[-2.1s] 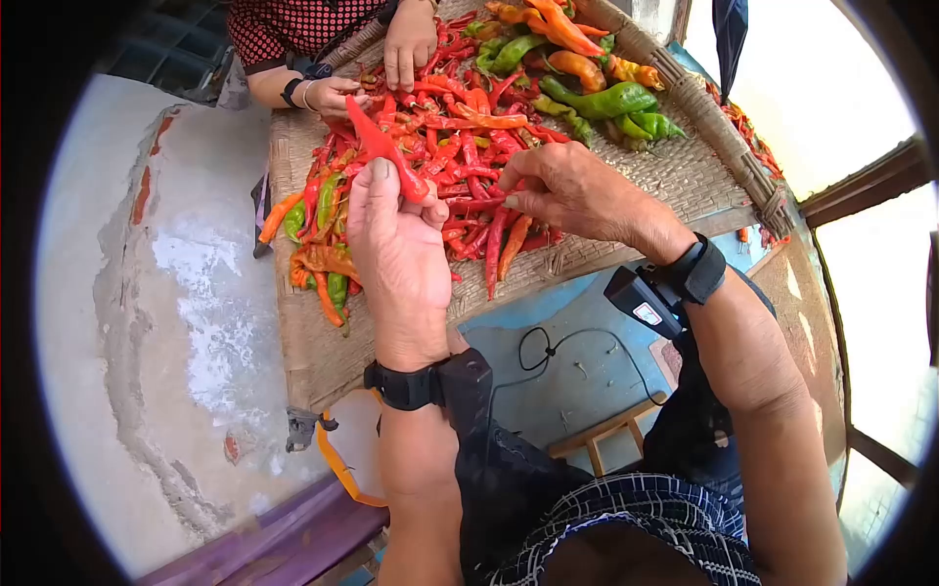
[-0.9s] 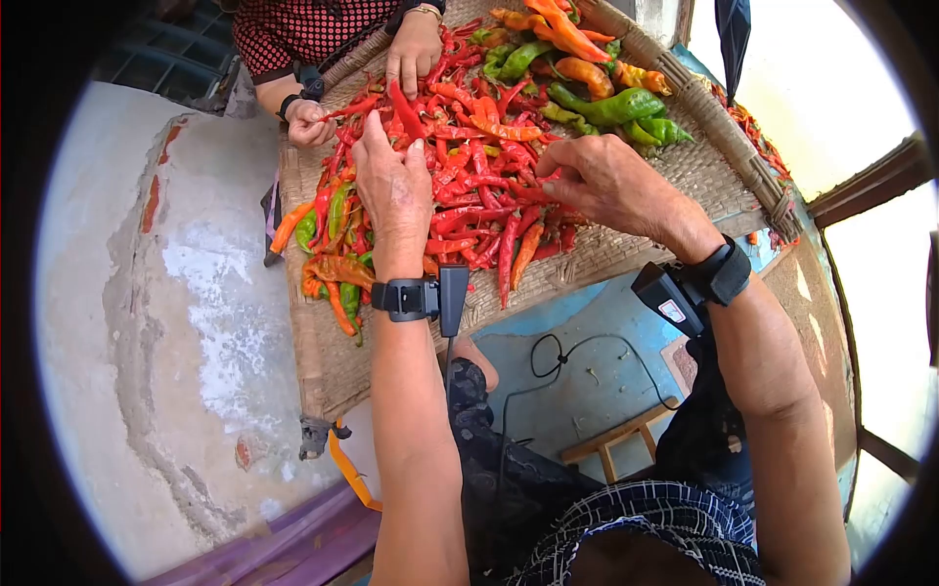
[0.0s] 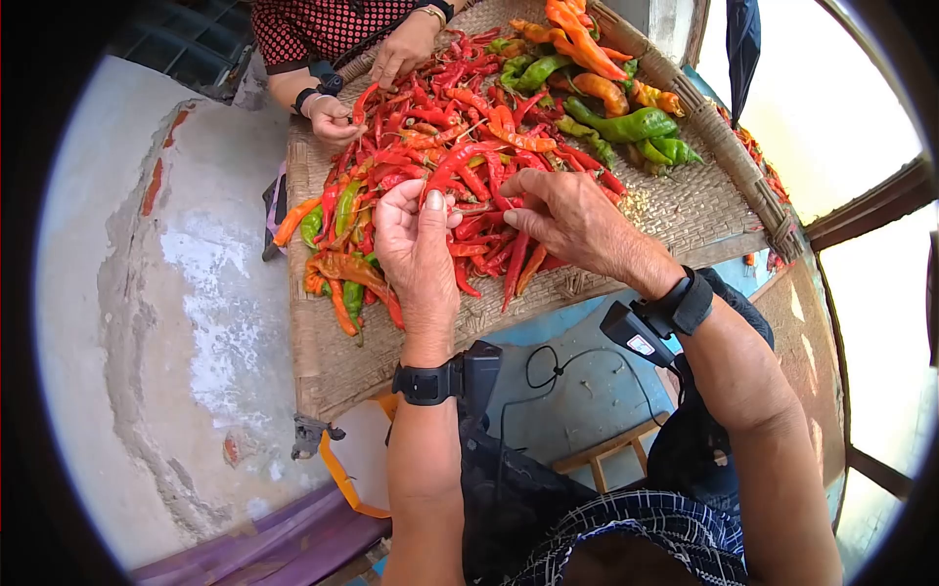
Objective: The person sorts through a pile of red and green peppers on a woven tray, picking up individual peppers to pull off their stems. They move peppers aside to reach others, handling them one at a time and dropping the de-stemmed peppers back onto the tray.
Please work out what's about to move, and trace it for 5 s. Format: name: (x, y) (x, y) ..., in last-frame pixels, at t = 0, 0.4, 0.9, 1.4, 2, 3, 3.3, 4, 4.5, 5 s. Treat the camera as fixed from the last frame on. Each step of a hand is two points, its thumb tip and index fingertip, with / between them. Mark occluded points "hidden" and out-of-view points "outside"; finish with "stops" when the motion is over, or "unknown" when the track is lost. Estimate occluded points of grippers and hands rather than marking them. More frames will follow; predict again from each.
curved red chili pepper: (453, 163) (519, 191) hidden hidden hidden hidden hidden hidden hidden hidden
small orange-red pepper: hidden hidden (433, 196) (503, 227) hidden hidden hidden hidden hidden hidden
long slender red pepper: hidden hidden hidden hidden hidden (420, 195) (471, 191) hidden hidden hidden
dark red chili pepper: hidden hidden hidden hidden hidden hidden hidden (509, 138) (488, 153) (472, 130)
left hand: (434, 191)/(424, 180) (517, 223)/(509, 195) (425, 206)/(427, 185) (485, 227)/(499, 221) (488, 238)/(479, 215) (416, 204)/(426, 201) (473, 218)/(478, 213) (511, 265)/(498, 259) (483, 250)/(477, 246) (487, 255)/(484, 244)
right hand: (511, 220)/(516, 201) (512, 194)/(529, 211) (537, 233)/(549, 234) (516, 241)/(519, 231) (507, 157)/(508, 155) (497, 132)/(500, 124) (477, 227)/(494, 235) (542, 155)/(529, 120) (534, 161)/(536, 147) (509, 139)/(506, 130)

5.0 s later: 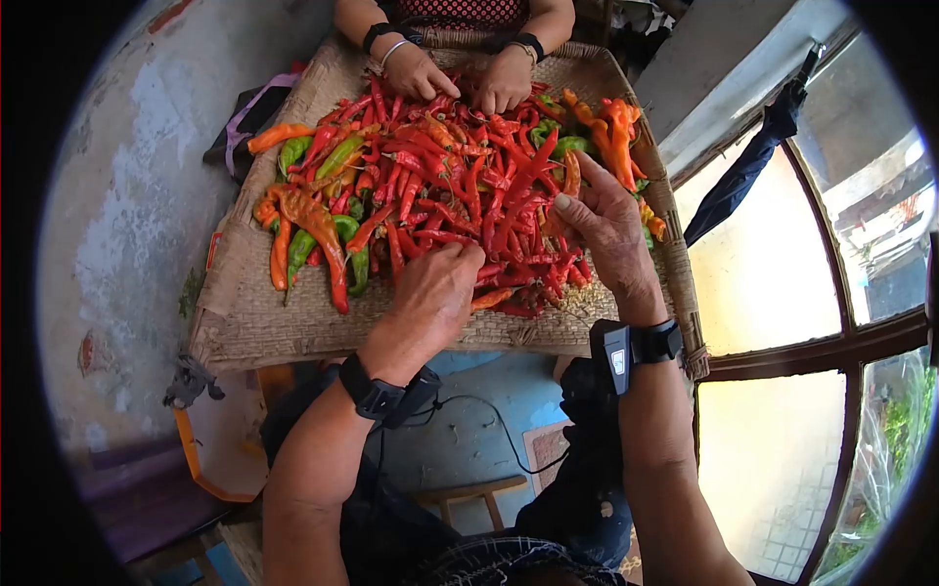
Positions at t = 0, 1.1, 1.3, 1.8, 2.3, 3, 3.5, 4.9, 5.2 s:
left hand: (466, 275)/(471, 264) (441, 252)/(437, 244) (451, 260)/(455, 247) (477, 273)/(478, 257) (424, 247)/(427, 216) (432, 243)/(425, 238) (461, 252)/(459, 240) (453, 218)/(443, 216) (458, 226)/(451, 223)
right hand: (558, 193)/(551, 182) (520, 229)/(528, 196) (548, 271)/(541, 238) (492, 290)/(493, 271) (538, 186)/(544, 168) (508, 291)/(505, 280) (484, 270)/(488, 256) (549, 255)/(553, 236) (518, 276)/(528, 269)

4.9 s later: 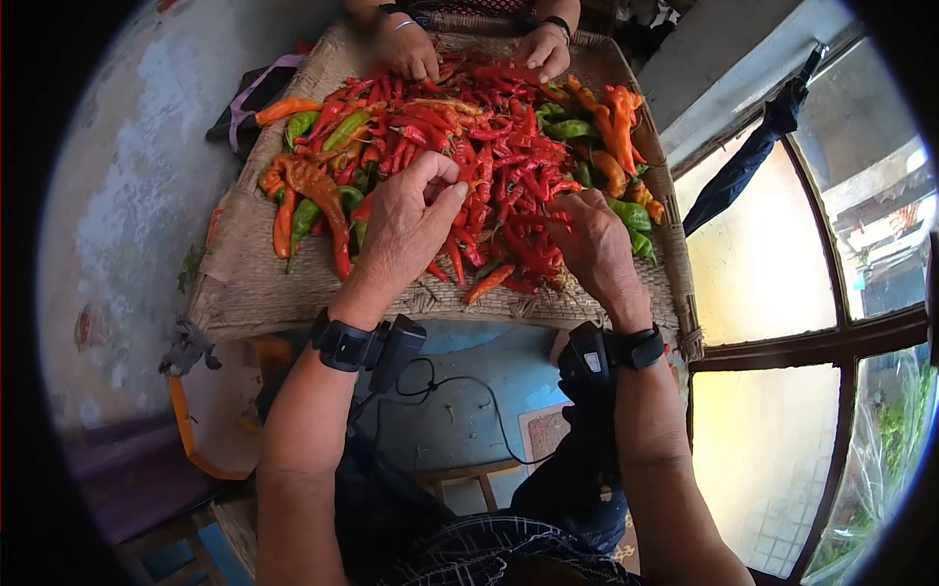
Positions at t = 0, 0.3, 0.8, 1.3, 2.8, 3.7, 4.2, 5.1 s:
slim orange-red pepper: (490, 283) (490, 283) (490, 283) (490, 283) (494, 237) (491, 235) (501, 228) (522, 213)
left hand: (460, 184)/(450, 183) (464, 192)/(457, 190) (453, 180)/(446, 179) (448, 179)/(442, 179) (466, 262)/(483, 252) (428, 207)/(423, 200) (423, 204)/(414, 197) (435, 214)/(426, 208)
right hand: (551, 227)/(555, 210) (519, 249)/(530, 243) (547, 259)/(554, 277) (487, 221)/(498, 208) (532, 211)/(532, 205) (539, 279)/(537, 279) (499, 236)/(498, 224) (531, 222)/(528, 214)

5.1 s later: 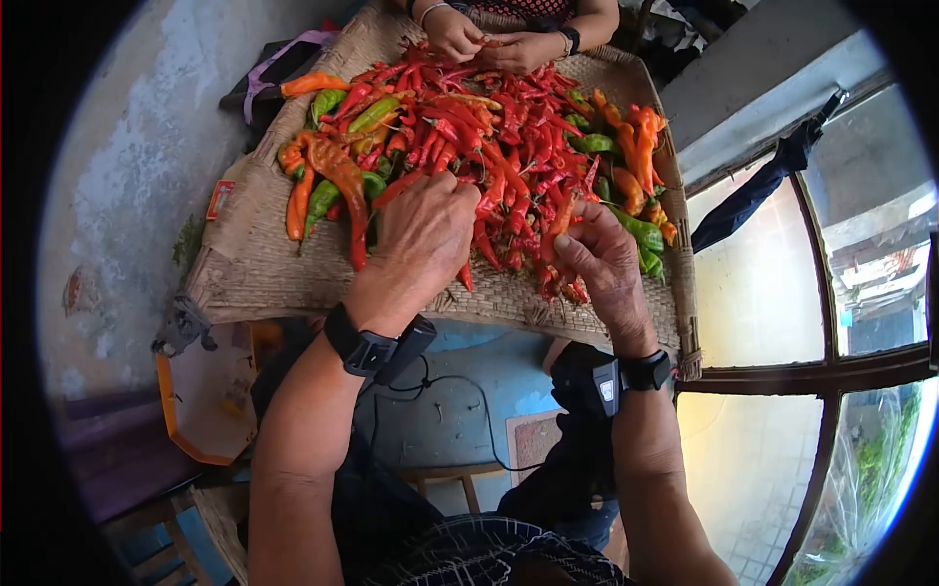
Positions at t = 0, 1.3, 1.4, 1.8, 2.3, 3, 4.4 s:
red pepper with green stem: hidden (552, 251) (549, 149) (532, 132) (532, 132) hidden hidden
left hand: (464, 213)/(456, 206) (468, 222)/(463, 218) (467, 223)/(461, 218) (471, 232)/(469, 223) (471, 234)/(472, 224) (462, 224)/(465, 216) (496, 131)/(461, 102)
right hand: (561, 233)/(558, 225) (565, 240)/(555, 231) (602, 177)/(593, 150) (523, 212)/(529, 194) (525, 198)/(532, 197) (537, 154)/(537, 171) (576, 246)/(592, 245)

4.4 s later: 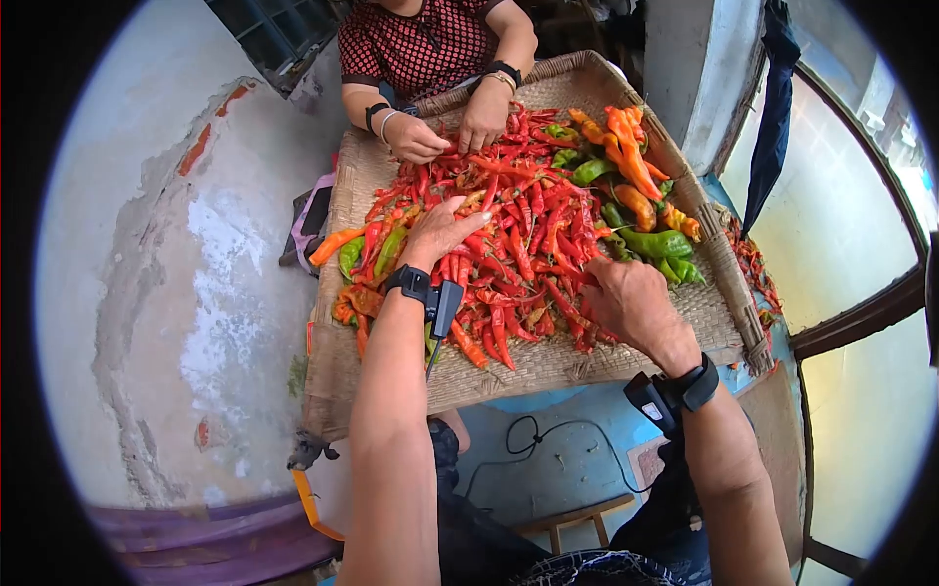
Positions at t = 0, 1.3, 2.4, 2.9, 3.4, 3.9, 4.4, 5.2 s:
tapered bright red pepper: hidden hidden hidden (494, 297) (495, 325) (539, 337) hidden hidden
left hand: (487, 216)/(454, 199) (518, 332)/(526, 296) (532, 356)/(525, 334) (497, 304)/(494, 286) (481, 298)/(474, 274) (500, 309)/(492, 277) (491, 312)/(492, 292) (475, 241)/(458, 215)
right hand: (589, 293)/(605, 285) (558, 300)/(545, 275) (568, 221)/(579, 179) (572, 298)/(563, 291) (570, 270)/(566, 255) (551, 362)/(562, 344) (539, 284)/(542, 256) (582, 322)/(579, 310)

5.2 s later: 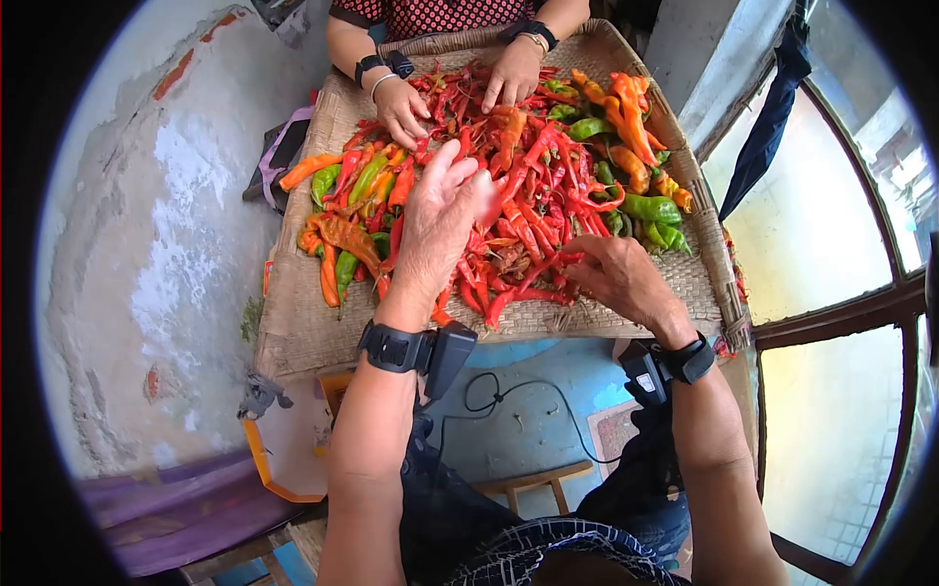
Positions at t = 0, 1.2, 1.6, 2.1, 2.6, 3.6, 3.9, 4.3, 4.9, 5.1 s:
plump red pepper: hidden (535, 146) (587, 244) hidden hidden hidden hidden hidden hidden hidden
withered yellow-orange pepper: hidden hidden hidden hidden hidden hidden hidden (553, 202) (497, 166) (500, 170)
left hand: (479, 166)/(457, 142) (533, 167)/(524, 140) (585, 259)/(576, 248) (511, 171)/(491, 141) (557, 262)/(552, 255) (558, 257)/(580, 228) (567, 280)/(588, 259) (551, 211)/(543, 184) (478, 147)/(451, 115) (488, 152)/(464, 123)
right hand: (573, 270)/(570, 259) (609, 218)/(613, 227) (591, 230)/(593, 239) (626, 215)/(627, 213) (632, 218)/(632, 213) (630, 226)/(628, 222) (629, 229)/(628, 228) (610, 247)/(613, 239) (558, 298)/(550, 282) (512, 356)/(485, 326)

